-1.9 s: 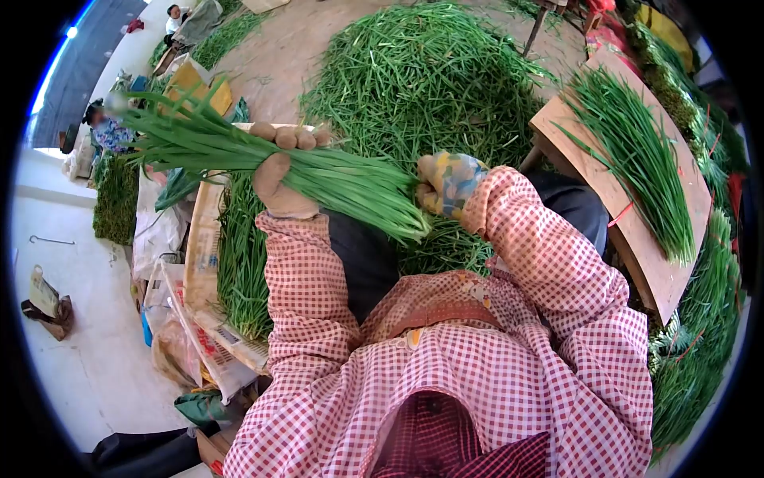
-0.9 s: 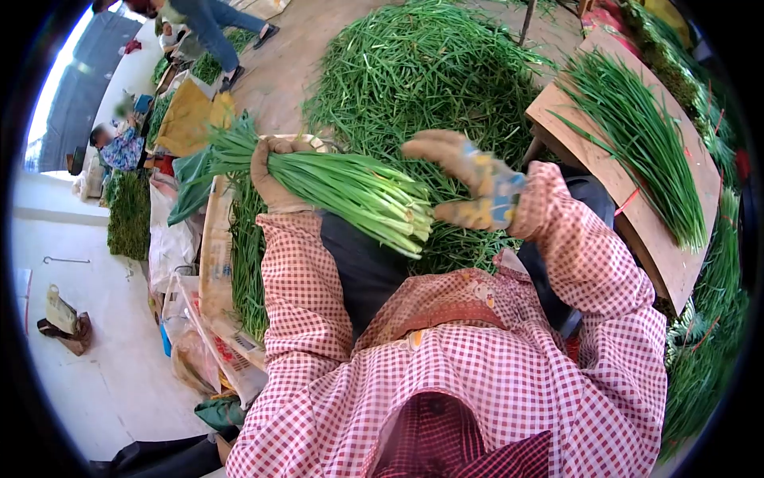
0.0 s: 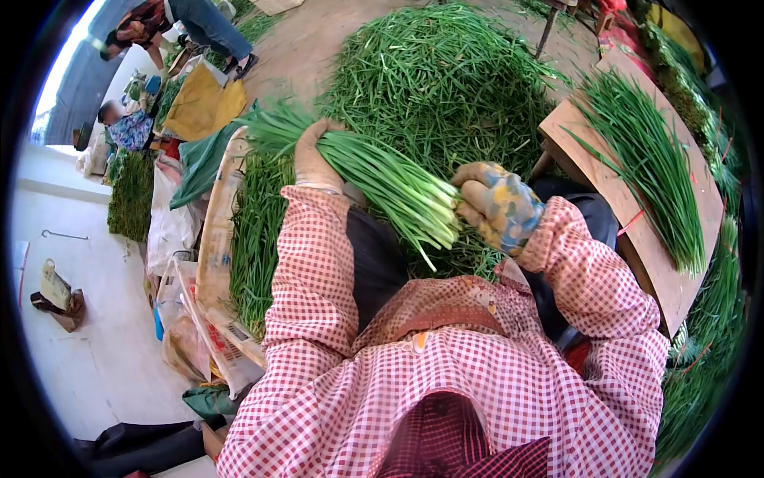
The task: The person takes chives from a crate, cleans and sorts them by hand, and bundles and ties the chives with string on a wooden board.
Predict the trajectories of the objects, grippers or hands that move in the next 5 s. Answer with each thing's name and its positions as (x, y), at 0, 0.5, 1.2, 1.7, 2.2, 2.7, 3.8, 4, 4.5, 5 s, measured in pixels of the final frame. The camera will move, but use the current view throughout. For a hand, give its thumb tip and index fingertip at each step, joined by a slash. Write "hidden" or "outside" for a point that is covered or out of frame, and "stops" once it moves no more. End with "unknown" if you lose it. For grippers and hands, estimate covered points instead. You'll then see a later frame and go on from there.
bunch of green chives: (356, 167) (307, 146) (280, 150) outside (667, 84) (691, 115) (323, 199) (337, 263) (415, 281) (422, 293)
left hand: (320, 122)/(330, 127) (259, 146)/(273, 127) (245, 145)/(248, 143) (591, 55)/(559, 5) (667, 104)/(669, 85) (669, 198)/(677, 54) (325, 193)/(346, 170) (334, 318)/(362, 265) (419, 341)/(432, 284) (428, 332)/(432, 285)
right hand: (465, 205)/(465, 197) (433, 190)/(444, 133) (474, 191)/(484, 145) (476, 181)/(482, 89) (595, 154)/(595, 112) (564, 107)/(570, 60) (400, 263)/(373, 258) (485, 189)/(478, 168) (442, 187)/(436, 193) (419, 267)/(407, 246)

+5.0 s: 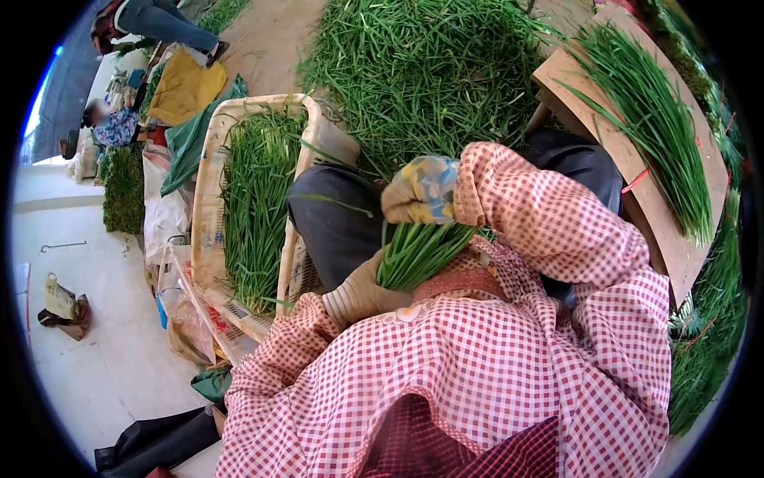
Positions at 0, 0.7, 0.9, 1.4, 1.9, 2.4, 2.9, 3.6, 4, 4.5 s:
bunch of green chives: (412, 257) (388, 247) (389, 245) (381, 251) (391, 247) (390, 246) (394, 247) (388, 247) (393, 248) (351, 235)
left hand: (421, 299)/(423, 248) (401, 298)/(400, 247) (404, 290)/(393, 243) (397, 291)/(378, 247) (399, 271)/(400, 249) (397, 269)/(410, 250) (401, 277)/(394, 251) (389, 262)/(394, 251) (400, 293)/(374, 245) (351, 289)/(370, 237)
right hand: (407, 229)/(394, 207) (430, 200)/(422, 182) (431, 196)/(422, 185) (422, 215)/(413, 178) (410, 219)/(399, 172) (420, 199)/(417, 163) (410, 199)/(412, 180) (419, 188)/(424, 181) (454, 53)/(457, 50) (432, 202)/(394, 171)

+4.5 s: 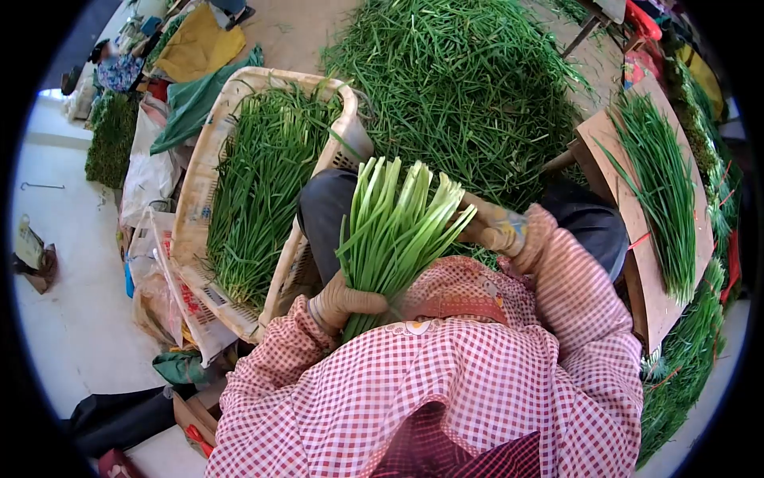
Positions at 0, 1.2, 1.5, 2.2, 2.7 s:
bunch of green chives: (388, 249) (528, 147) (519, 130) (490, 115) (569, 136)
left hand: (386, 306)/(402, 252) (429, 170)/(383, 24) (515, 336)/(557, 282) (469, 100)/(496, 84) (563, 117)/(582, 114)
right hand: (490, 236)/(436, 189) (674, 100)/(659, 102) (569, 29)/(571, 34) (627, 199)/(600, 168) (573, 243)/(619, 182)

